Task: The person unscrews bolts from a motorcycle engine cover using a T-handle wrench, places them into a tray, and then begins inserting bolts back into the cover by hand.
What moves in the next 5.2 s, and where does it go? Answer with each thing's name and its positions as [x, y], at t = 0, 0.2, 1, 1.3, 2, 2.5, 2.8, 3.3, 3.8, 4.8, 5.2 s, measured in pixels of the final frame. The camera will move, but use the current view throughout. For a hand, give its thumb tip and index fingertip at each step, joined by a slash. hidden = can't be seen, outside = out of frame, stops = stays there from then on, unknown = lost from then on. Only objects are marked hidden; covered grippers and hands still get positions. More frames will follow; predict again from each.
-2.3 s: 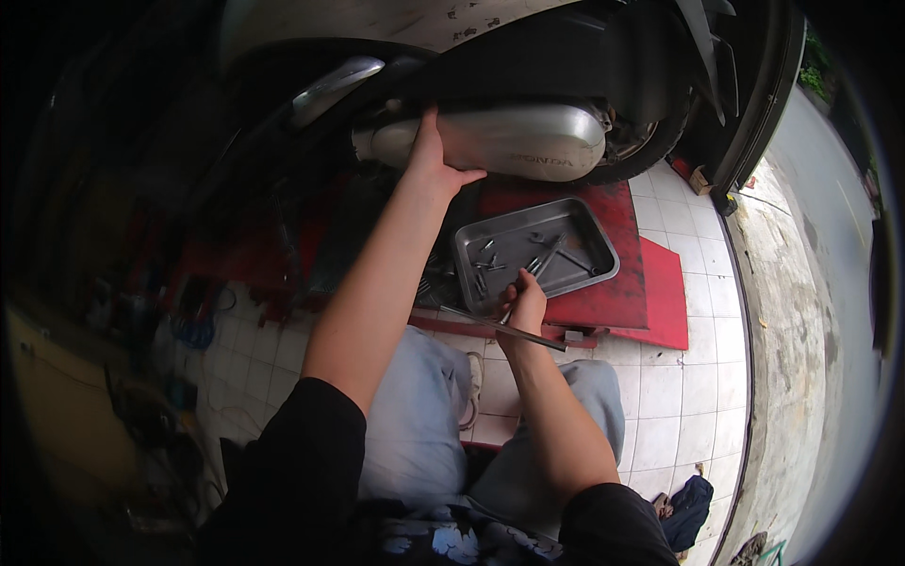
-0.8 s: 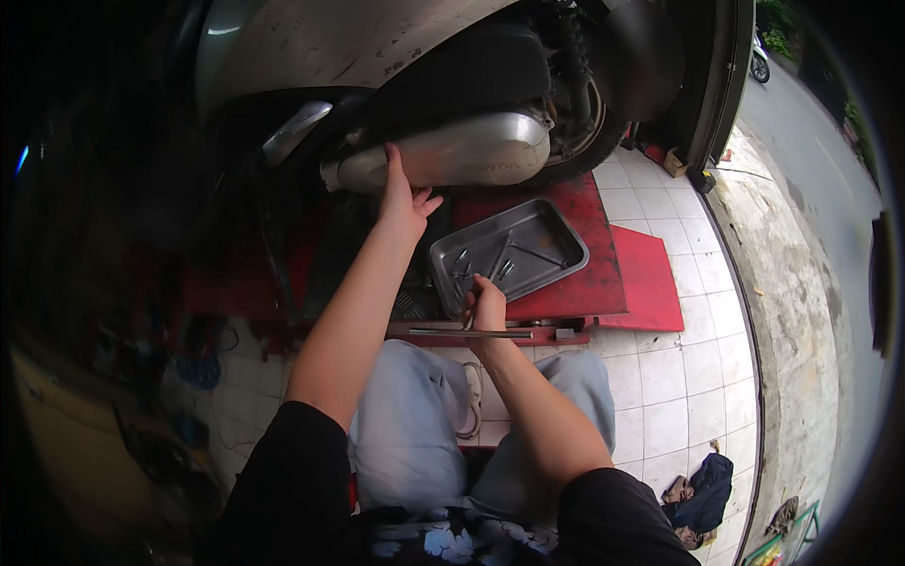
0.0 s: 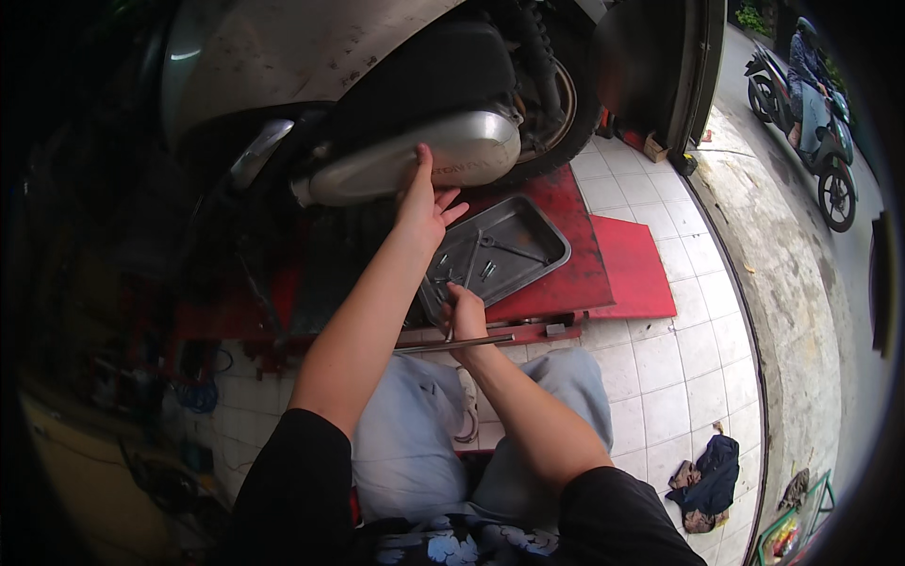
T-handle wrench: [460, 300] [458, 299] [453, 305] [462, 305] [480, 292] [476, 294] [474, 297] [470, 301] [464, 301] [472, 295] [476, 292]
small metal bolt: hidden hidden hidden hidden [448, 257] [415, 244] [341, 218] [326, 196] [328, 197] [330, 200] hidden
left hand: [424, 143]/[429, 167] [427, 146]/[432, 173] [399, 273]/[405, 271] [418, 286]/[416, 285] [447, 273]/[451, 271] [413, 251]/[413, 249] [341, 223]/[342, 219] [328, 205]/[332, 198] [323, 198]/[328, 198] [325, 201]/[335, 203] [399, 214]/[400, 220]
right hand: [451, 283]/[452, 297] [451, 281]/[450, 295] [446, 286]/[448, 304] [458, 283]/[458, 302] [475, 275]/[481, 293] [472, 275]/[476, 298] [471, 278]/[475, 301] [468, 282]/[472, 302] [464, 283]/[465, 304] [471, 276]/[477, 300] [472, 274]/[478, 296]

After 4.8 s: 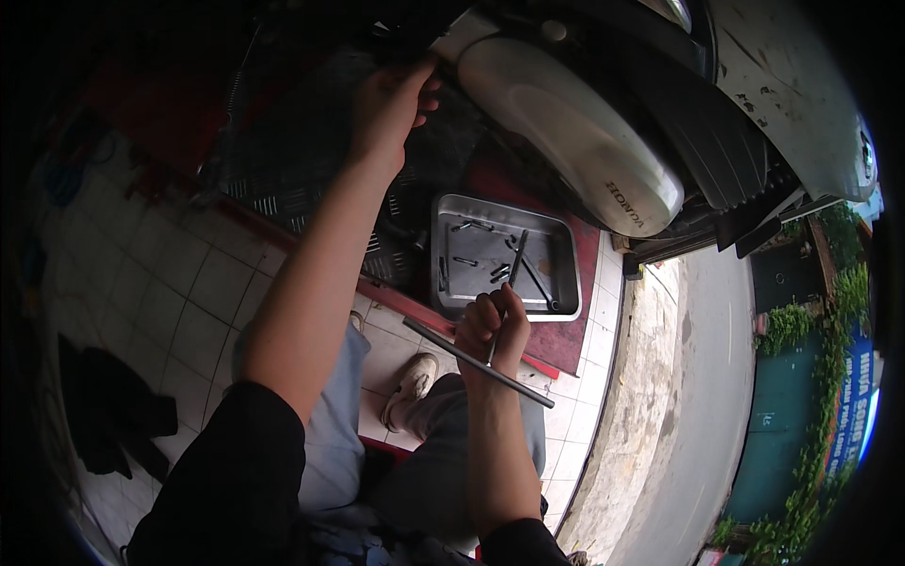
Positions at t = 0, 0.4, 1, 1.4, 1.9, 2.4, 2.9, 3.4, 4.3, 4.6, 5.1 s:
T-handle wrench: [502, 307] [506, 307] [505, 302] [501, 301] [491, 298] [486, 294] [485, 295] [516, 304] [508, 301] stops
small metal bolt: [461, 226] [461, 226] [482, 213] [498, 57] [502, 18] [504, 9] [512, 18] hidden hidden hidden hidden
small metal bolt: [482, 226] [482, 226] [482, 226] [482, 226] [482, 226] [482, 226] [482, 226] [484, 241] [552, 42] [554, 49] [540, 38]
left hand: [434, 61]/[430, 72] [484, 153]/[470, 156] [471, 213]/[477, 210] [483, 51]/[479, 39] [491, 26]/[478, 11] [503, 17]/outside [517, 37]/outside [482, 263]/[485, 251] [567, 52]/[561, 36] [571, 58]/[564, 45] [567, 53]/[543, 27]
right hand: [511, 286]/[507, 318] [511, 283]/[508, 314] [511, 284]/[506, 312] [504, 279]/[499, 303] [493, 272]/[490, 299] [489, 271]/[486, 297] [488, 271]/[486, 297] [525, 279]/[519, 293] [519, 274]/[513, 291] stops

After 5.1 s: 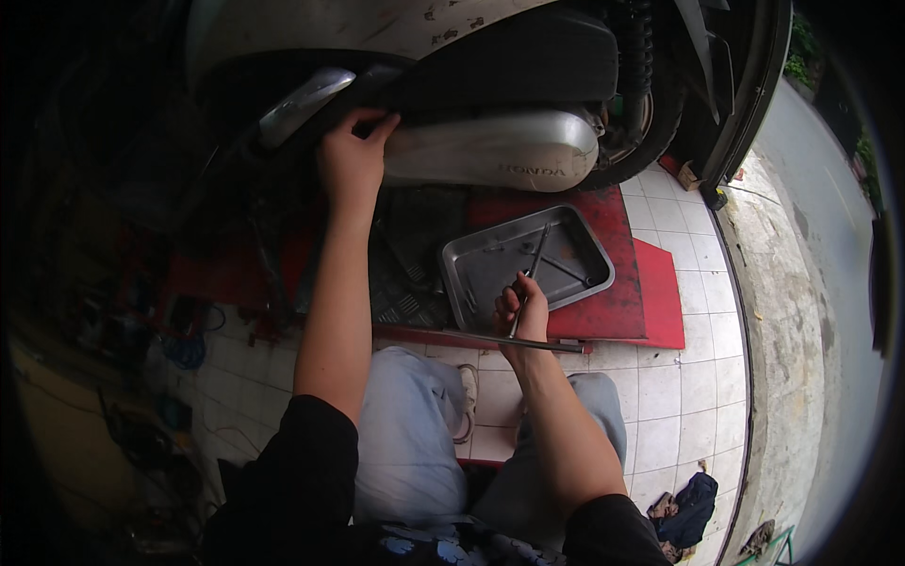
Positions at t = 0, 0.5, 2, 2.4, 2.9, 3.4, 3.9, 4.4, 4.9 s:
T-handle wrench: [523, 299] [526, 297] [552, 284] [551, 285] [548, 284] [547, 285] [548, 286] stops
small metal bolt: hidden hidden [481, 284] [479, 152] [470, 112] [472, 107] [472, 108] [468, 104] hidden
left hand: [400, 117]/[379, 113] [377, 153]/[404, 150] [477, 288]/[480, 282] [468, 169]/[464, 159] [465, 118]/[462, 112] [468, 117]/[461, 110] [473, 118]/[462, 109] [464, 112]/[448, 111] [477, 296]/[475, 285]
right hand: [521, 274]/[522, 292] [524, 274]/[526, 294] [552, 260]/[551, 277] [551, 261]/[550, 279] [548, 260]/[550, 280] [549, 260]/[550, 281] [549, 259]/[551, 281] [549, 259]/[551, 280] [556, 255]/[555, 273]

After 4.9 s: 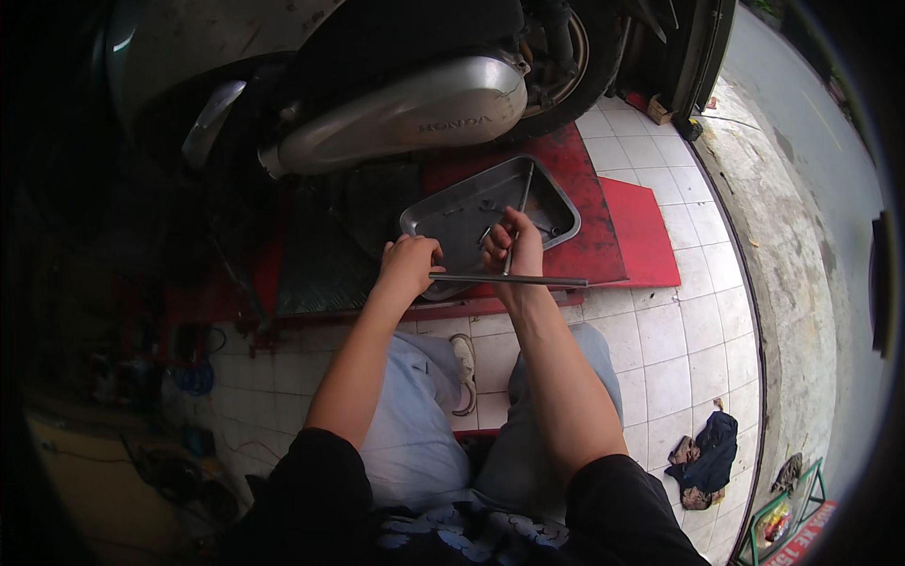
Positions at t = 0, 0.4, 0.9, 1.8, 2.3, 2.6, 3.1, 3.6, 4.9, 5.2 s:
T-handle wrench: [513, 238] [510, 240] [501, 239] [503, 235] [504, 238] [504, 241] [438, 271] [416, 269] [408, 267] [400, 270]
small metal bolt: hidden [435, 266] [521, 116] [526, 72] [528, 65] hidden hidden hidden hidden hidden
small metal bolt: hidden hidden hidden hidden hidden hidden [478, 234] hidden [479, 218] [490, 177]
left hand: [440, 264]/[437, 254] [435, 272]/[436, 270] [518, 127]/[512, 115] [524, 78]/[518, 72] [522, 73]/[512, 71] [458, 186]/[456, 197] [433, 227]/[449, 243] [407, 234]/[417, 242] [406, 238]/[416, 243] [400, 234]/[409, 240]
right hand: [509, 207]/[511, 226] [508, 208]/[510, 228] [502, 211]/[502, 229] [502, 211]/[502, 228] [505, 210]/[505, 228] [501, 210]/[503, 231] [437, 255]/[432, 274] [479, 221]/[499, 213] [479, 233]/[479, 229] [498, 175]/[497, 169]

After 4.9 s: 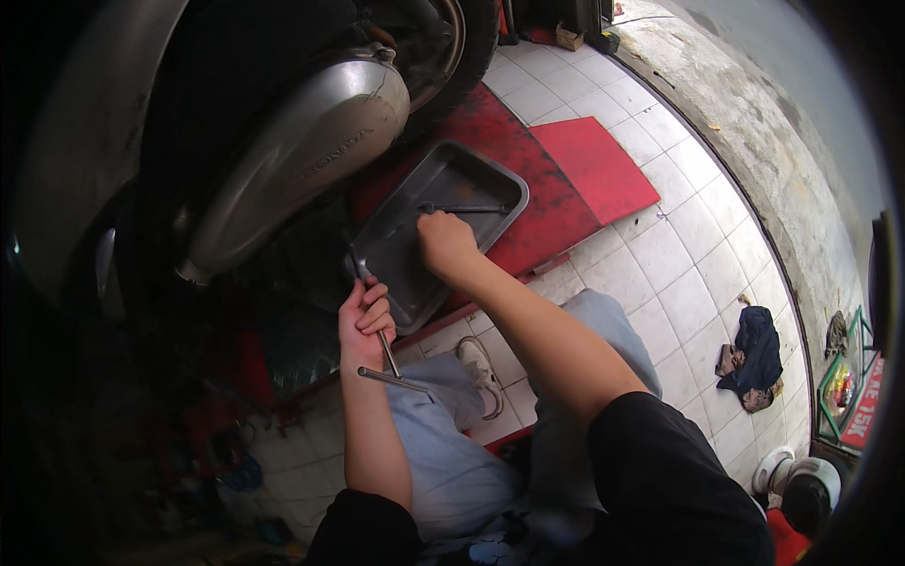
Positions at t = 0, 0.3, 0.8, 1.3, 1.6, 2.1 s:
T-handle wrench: [373, 308] [367, 315] [367, 312] [368, 312] [367, 312] [363, 274]
small metal bolt: [424, 226] [414, 182] [414, 128] [407, 130] [406, 131] [414, 136]
left hand: [359, 280]/[370, 282] [351, 278]/[361, 282] [349, 278]/[358, 282] [351, 277]/[360, 282] [346, 276]/[356, 281] [332, 247]/[337, 237]
right hand: [432, 241]/[430, 236] [421, 176]/[419, 170] [430, 135]/[426, 124] [429, 137]/[421, 126] [422, 143]/[417, 132] [408, 139]/[428, 128]

